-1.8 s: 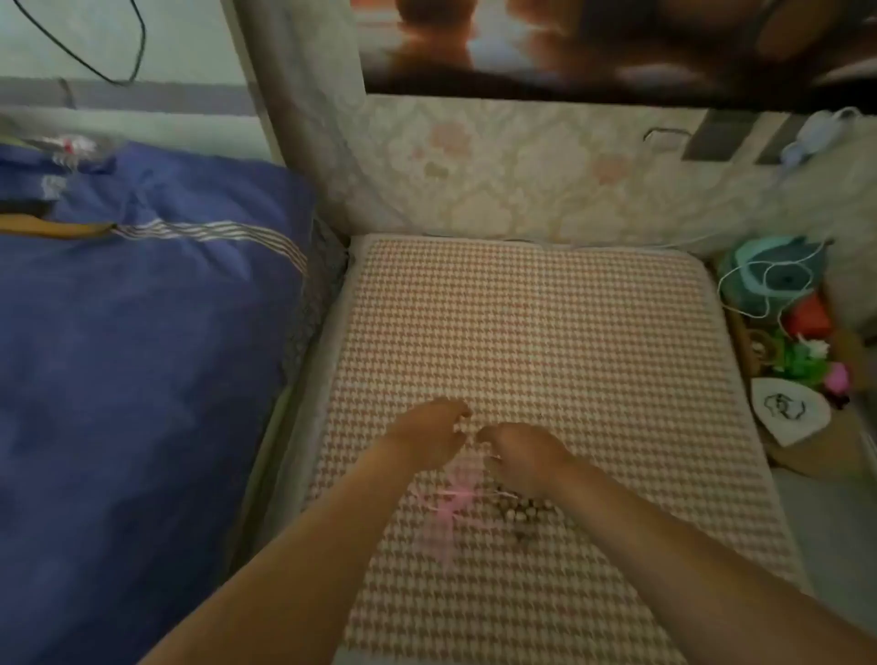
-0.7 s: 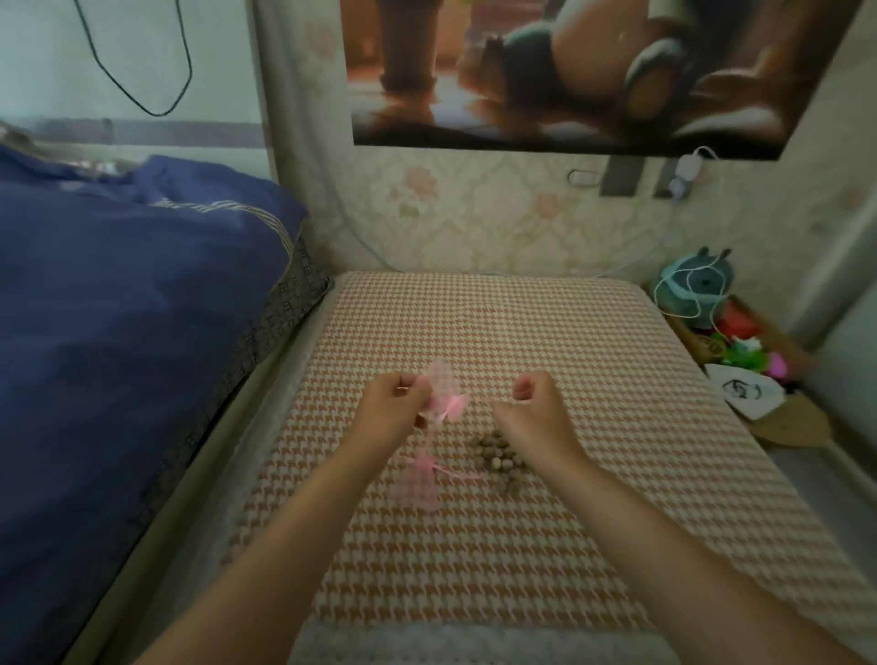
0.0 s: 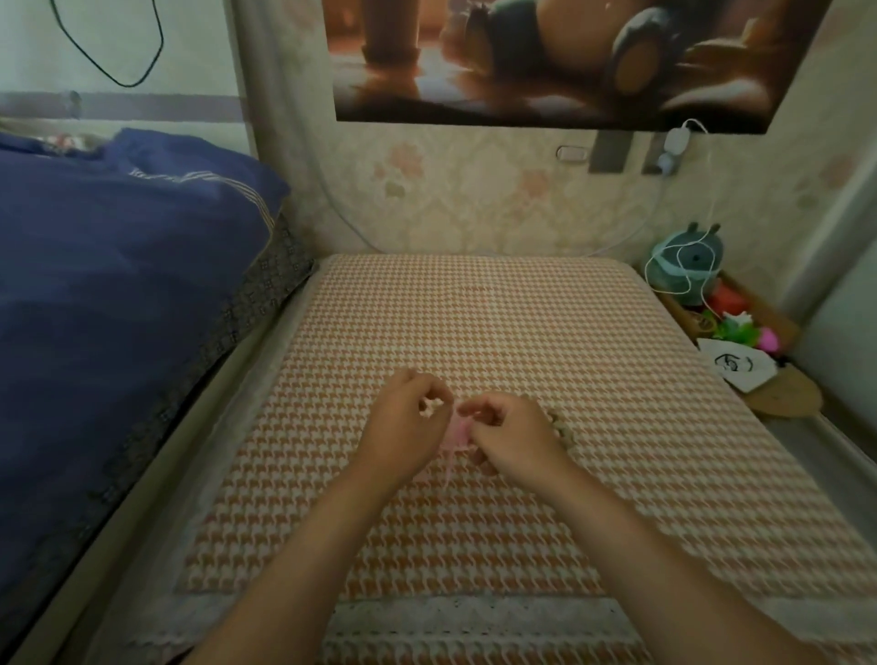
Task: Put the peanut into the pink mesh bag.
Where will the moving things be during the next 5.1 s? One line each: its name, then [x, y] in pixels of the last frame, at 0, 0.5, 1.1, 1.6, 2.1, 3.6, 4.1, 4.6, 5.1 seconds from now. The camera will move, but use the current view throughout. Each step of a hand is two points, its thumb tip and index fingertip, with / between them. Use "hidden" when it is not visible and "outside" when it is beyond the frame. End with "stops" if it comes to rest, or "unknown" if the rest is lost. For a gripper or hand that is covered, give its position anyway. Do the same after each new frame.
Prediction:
pink mesh drawstring bag: [456, 429] [449, 431] [449, 439] [462, 451] [461, 469] [414, 395] [426, 395] stops
pink mesh drawstring bag: [408, 466] [408, 466] [408, 466] [408, 466] [408, 466] [404, 457] [412, 441] [432, 412] [447, 443]
left hand: [449, 407]/[453, 402] [439, 418]/[443, 417] [427, 404]/[451, 418] [453, 417]/[452, 419] [449, 421]/[450, 428] [393, 416]/[383, 406] [409, 424]/[398, 430] [443, 422]/[430, 399] [438, 428]/[439, 428]
right hand: [470, 421]/[454, 409] [458, 410]/[460, 400] [468, 411]/[445, 416] [455, 412]/[457, 423] [458, 445]/[476, 451] [436, 379]/[439, 370] [439, 399]/[430, 368] [448, 413]/[449, 410] [447, 422]/[443, 423]

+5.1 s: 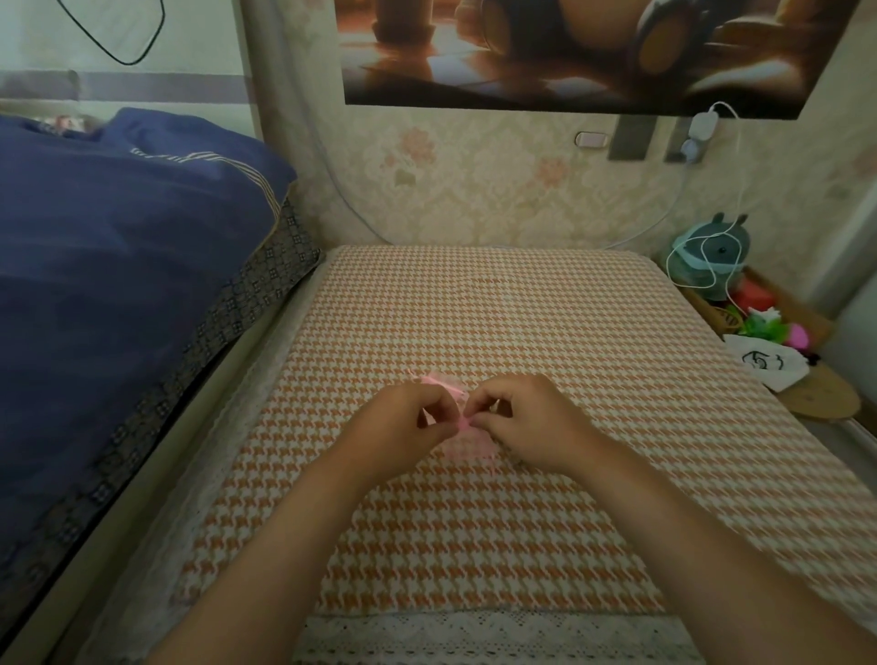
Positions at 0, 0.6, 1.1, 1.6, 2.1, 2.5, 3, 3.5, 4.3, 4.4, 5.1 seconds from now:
pink mesh drawstring bag: [467, 441] [468, 455] [456, 458] [478, 474] [468, 473] [463, 464] [473, 435] [457, 431] [450, 421] [448, 422] [450, 429]
left hand: [458, 425]/[459, 424] [457, 424]/[463, 421] [449, 417]/[459, 421] [456, 443]/[469, 451] [459, 449]/[445, 448] [473, 422]/[435, 452] [454, 415]/[464, 388] [448, 414]/[452, 418] [429, 404]/[448, 409] [432, 404]/[452, 405] [450, 401]/[453, 396]
right hand: [468, 418]/[464, 419] [476, 421]/[473, 426] [468, 437]/[475, 435] [472, 434]/[470, 437] [480, 453]/[490, 443] [478, 447]/[477, 446] [476, 393]/[483, 433] [462, 416]/[447, 413] [481, 418]/[479, 422] [479, 397]/[473, 391] [452, 400]/[451, 393]

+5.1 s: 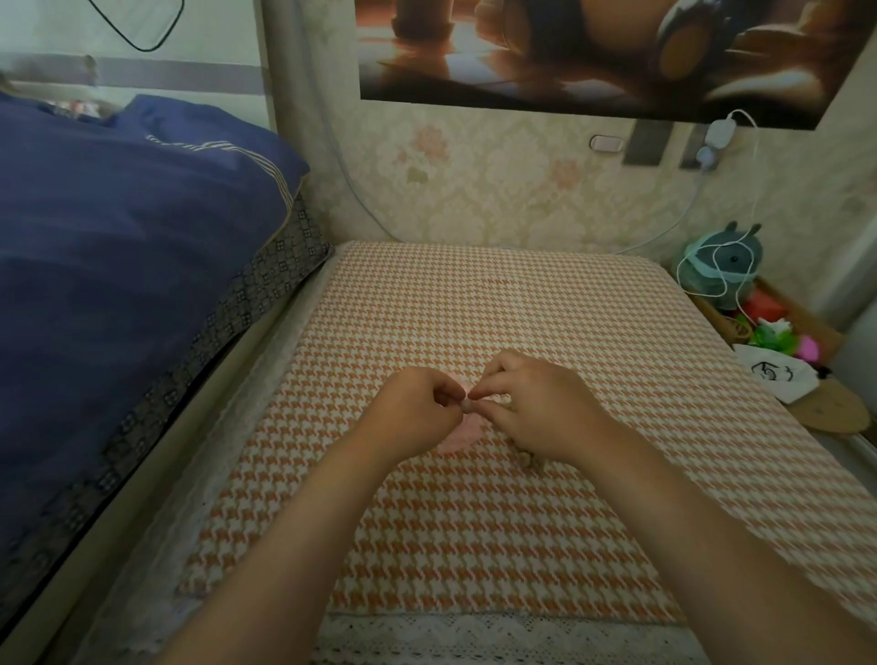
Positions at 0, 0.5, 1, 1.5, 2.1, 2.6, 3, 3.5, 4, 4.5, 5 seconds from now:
pink mesh drawstring bag: [460, 429] [463, 444] [478, 484] [479, 490] [479, 484] [479, 483] [472, 485] [492, 462] [487, 466] [488, 464] [491, 459]
peanut: [467, 406] [468, 464] [469, 508] [468, 506] [470, 507] [469, 505] hidden hidden hidden hidden hidden
left hand: [462, 401]/[464, 396] [477, 401]/[473, 416] [478, 433]/[498, 445] [510, 428]/[523, 425] [504, 410]/[504, 417] [486, 435]/[489, 442] [486, 425]/[481, 444] [494, 404]/[495, 421] [483, 417]/[501, 423] [482, 422]/[503, 423] [489, 426]/[505, 414]
right hand: [464, 400]/[463, 393] [477, 409]/[475, 411] [521, 443]/[508, 429] [521, 446]/[525, 445] [505, 420]/[507, 417] [497, 434]/[494, 437] [495, 451]/[490, 443] [498, 424]/[497, 427] [521, 454]/[520, 446] [489, 422]/[487, 427] [500, 427]/[500, 430]

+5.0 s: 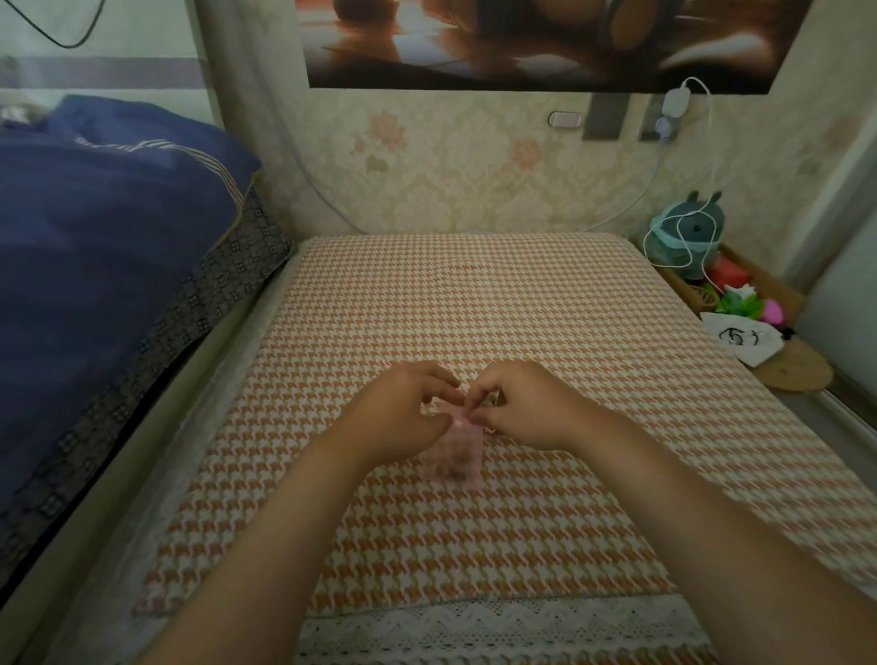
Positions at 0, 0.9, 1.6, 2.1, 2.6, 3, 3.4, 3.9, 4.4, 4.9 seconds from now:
pink mesh drawstring bag: [455, 447] [452, 451] [440, 463] [453, 419] [435, 424] [437, 422] [440, 419] [443, 416] [429, 416] hidden
left hand: [451, 414]/[467, 401] [450, 401]/[462, 410] [447, 410]/[455, 419] [454, 428]/[448, 416] [435, 451]/[427, 393] [501, 412]/[503, 400] [505, 410]/[504, 397] [474, 445]/[452, 375] [448, 422]/[441, 414] [471, 396]/[467, 384]
right hand: [462, 414]/[462, 417] [471, 375]/[473, 371] [462, 426]/[455, 429] [455, 393]/[451, 396] [485, 394]/[458, 397] [507, 418]/[510, 420] [495, 401]/[505, 413] [455, 406]/[456, 401] [426, 412]/[430, 419] [482, 399]/[475, 396]

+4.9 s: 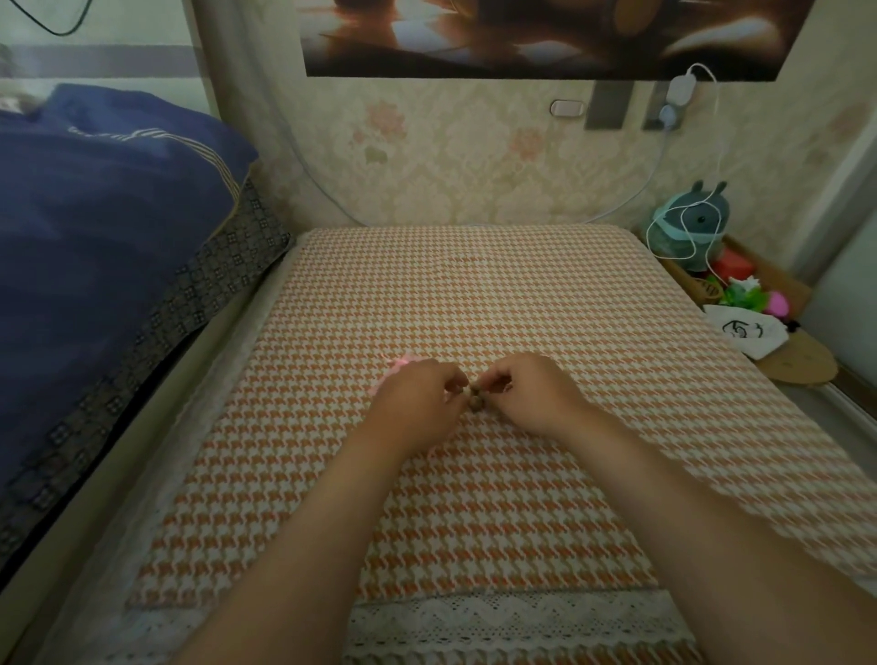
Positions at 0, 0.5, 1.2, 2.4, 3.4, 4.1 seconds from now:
pink mesh drawstring bag: hidden hidden [436, 419] [428, 433] [417, 429] [424, 414]
left hand: [469, 388]/[465, 377] [464, 394]/[472, 379] [455, 446]/[442, 385] [459, 384]/[447, 376] [446, 361]/[444, 372] [433, 441]/[425, 404]
right hand: [481, 392]/[474, 388] [461, 386]/[469, 397] [449, 411]/[453, 404] [481, 375]/[467, 375] [438, 374]/[443, 368] [421, 400]/[423, 407]

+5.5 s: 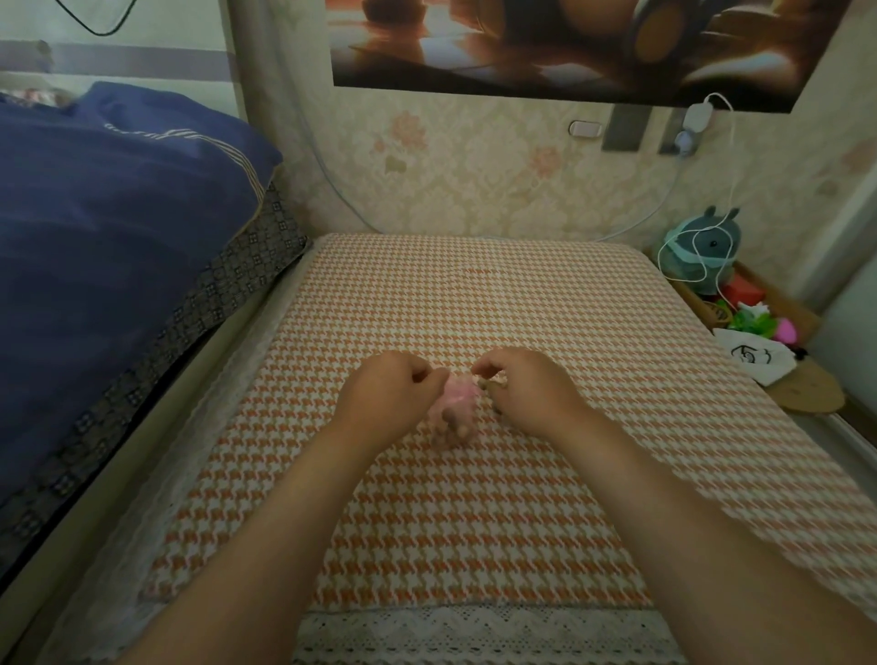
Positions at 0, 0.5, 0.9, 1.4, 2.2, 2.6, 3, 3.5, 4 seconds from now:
pink mesh drawstring bag: [455, 410] [450, 414] [454, 411] [450, 416] [476, 414] stops
left hand: [441, 368]/[430, 399] [445, 400]/[447, 396] [444, 397]/[451, 388] [436, 387]/[449, 389] [458, 381]/[467, 395] [460, 387]/[466, 400] [457, 383]/[460, 397] [454, 382]/[462, 377] [461, 391]/[471, 390]
right hand: [486, 378]/[469, 367] [461, 392]/[455, 385] [460, 354]/[457, 349] [443, 387]/[436, 378] [514, 415]/[508, 411] [504, 408]/[514, 415] [479, 362]/[477, 357] [490, 372]/[478, 368] [497, 395]/[493, 403]

